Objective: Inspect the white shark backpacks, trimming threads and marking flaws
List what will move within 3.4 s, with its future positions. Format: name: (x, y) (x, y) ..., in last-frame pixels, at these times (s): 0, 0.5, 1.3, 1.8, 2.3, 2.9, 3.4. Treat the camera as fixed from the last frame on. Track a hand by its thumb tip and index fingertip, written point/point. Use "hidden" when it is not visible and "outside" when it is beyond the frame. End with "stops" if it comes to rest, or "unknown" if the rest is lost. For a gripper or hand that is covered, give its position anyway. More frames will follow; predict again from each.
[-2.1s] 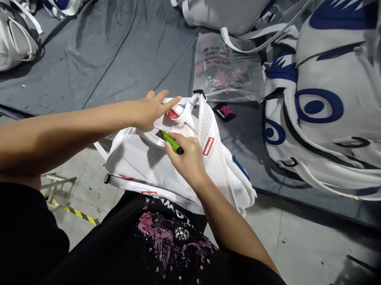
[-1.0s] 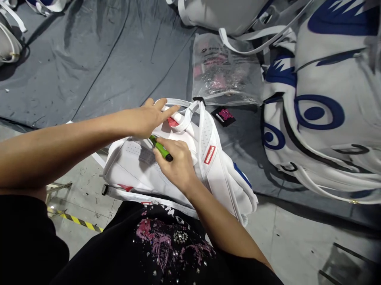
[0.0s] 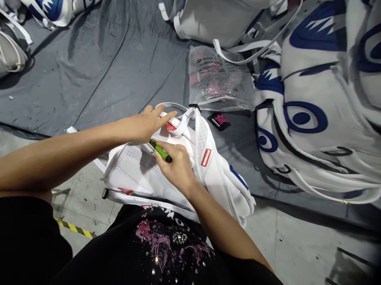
green thread trimming tool: (161, 150) (162, 150) (226, 117) (227, 130) (228, 118) (230, 104) (234, 125)
white shark backpack: (179, 168) (179, 168) (173, 162) (172, 159) (172, 161) (171, 161) (172, 165)
black and pink tag: (219, 120) (219, 120) (211, 116) (218, 106) (217, 105) (216, 104) (212, 120)
right hand: (192, 153)/(188, 145) (191, 153)/(187, 145) (261, 121)/(264, 115) (255, 117)/(259, 117) unknown

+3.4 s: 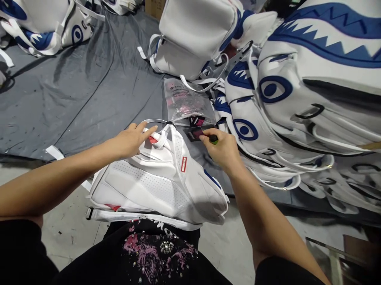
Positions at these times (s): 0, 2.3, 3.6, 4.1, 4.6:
green thread trimming tool: (213, 138) (250, 179) hidden hidden (185, 208)
white shark backpack: (160, 178) (330, 70) outside stops
white shark backpack: (321, 71) hidden (342, 52) (184, 233) (122, 170)
right hand: (234, 137)/(232, 135) (315, 184)/(290, 108) outside unknown

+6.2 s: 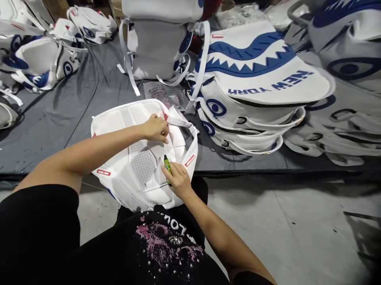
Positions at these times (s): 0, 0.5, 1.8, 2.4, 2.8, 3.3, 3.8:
green thread trimming tool: (168, 166) (188, 162) (166, 117) (191, 146) (190, 143) (189, 142) (189, 136)
white shark backpack: (143, 154) (148, 149) (143, 153) (144, 149) (145, 145) (145, 143) (147, 140)
left hand: (200, 142)/(196, 138) (188, 136)/(186, 135) (171, 119)/(167, 106) (195, 143)/(191, 142) stops
right hand: (203, 174)/(194, 167) (210, 165)/(210, 156) (184, 107)/(191, 109) (208, 138)/(209, 142) (203, 137)/(204, 141) (201, 136)/(203, 142) (201, 133)/(202, 143)

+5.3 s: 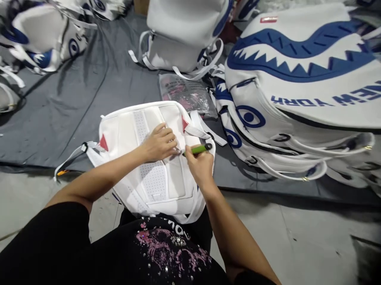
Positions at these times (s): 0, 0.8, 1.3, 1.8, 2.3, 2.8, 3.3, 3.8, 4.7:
green thread trimming tool: (198, 149) (176, 189) (182, 190) (202, 168) (189, 144) (209, 167) (191, 169) (192, 168) (183, 166)
white shark backpack: (154, 161) (166, 204) (173, 187) (174, 185) (173, 180) (177, 178) (172, 178) stops
left hand: (209, 149)/(206, 144) (198, 172)/(201, 167) (203, 154)/(221, 124) (203, 151)/(216, 125) (203, 151)/(217, 125) (207, 150)/(216, 127) (207, 150)/(215, 129) (206, 146)/(215, 129) (205, 145)/(214, 132)
right hand: (220, 146)/(221, 154) (208, 179)/(204, 170) (209, 184)/(206, 175) (222, 161)/(225, 147) (211, 155)/(217, 136) (232, 165)/(229, 154) (217, 170)/(210, 164) (215, 169)/(208, 164) (211, 167)/(208, 168)

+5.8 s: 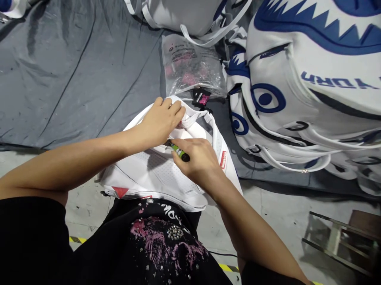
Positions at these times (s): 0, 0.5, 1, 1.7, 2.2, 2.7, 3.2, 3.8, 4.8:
green thread trimming tool: (179, 150) (176, 149) (163, 145) (161, 143) (158, 143) (161, 142) (161, 142) (160, 143) (157, 142)
white shark backpack: (168, 160) (170, 161) (177, 163) (178, 161) (174, 160) stops
left hand: (204, 125)/(216, 111) (201, 131)/(217, 110) (182, 133)/(212, 106) (177, 129)/(201, 95) (178, 129)/(202, 96) stops
right hand: (209, 151)/(205, 148) (209, 151)/(205, 146) (193, 148)/(188, 139) (195, 146)/(188, 136) (191, 143)/(187, 136) (196, 145)/(191, 137) (195, 147)/(187, 138) stops

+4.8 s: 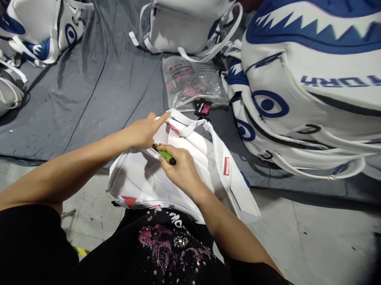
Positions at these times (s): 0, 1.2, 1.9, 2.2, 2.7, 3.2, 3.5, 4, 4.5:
green thread trimming tool: (165, 155) (205, 104) (235, 113) (180, 143) (162, 155) (145, 141) (209, 147) (222, 242) outside
white shark backpack: (180, 173) (173, 170) (175, 178) (170, 183) (170, 184) (172, 182) (175, 176) (207, 205) hidden
black and pink tag: (202, 108) (201, 101) (208, 107) (161, 144) hidden hidden hidden hidden hidden
left hand: (184, 141)/(203, 114) (184, 139)/(203, 116) (189, 141)/(203, 114) (183, 141)/(202, 112) (174, 153)/(172, 131) (176, 156)/(173, 131) (180, 158)/(180, 143) (169, 248)/(270, 246) unknown
right hand: (197, 159)/(189, 151) (240, 109)/(246, 103) (260, 108)/(258, 108) (216, 141)/(210, 141) (204, 154)/(202, 156) (187, 147)/(183, 148) (229, 156)/(224, 155) (253, 278)/(229, 211) unknown

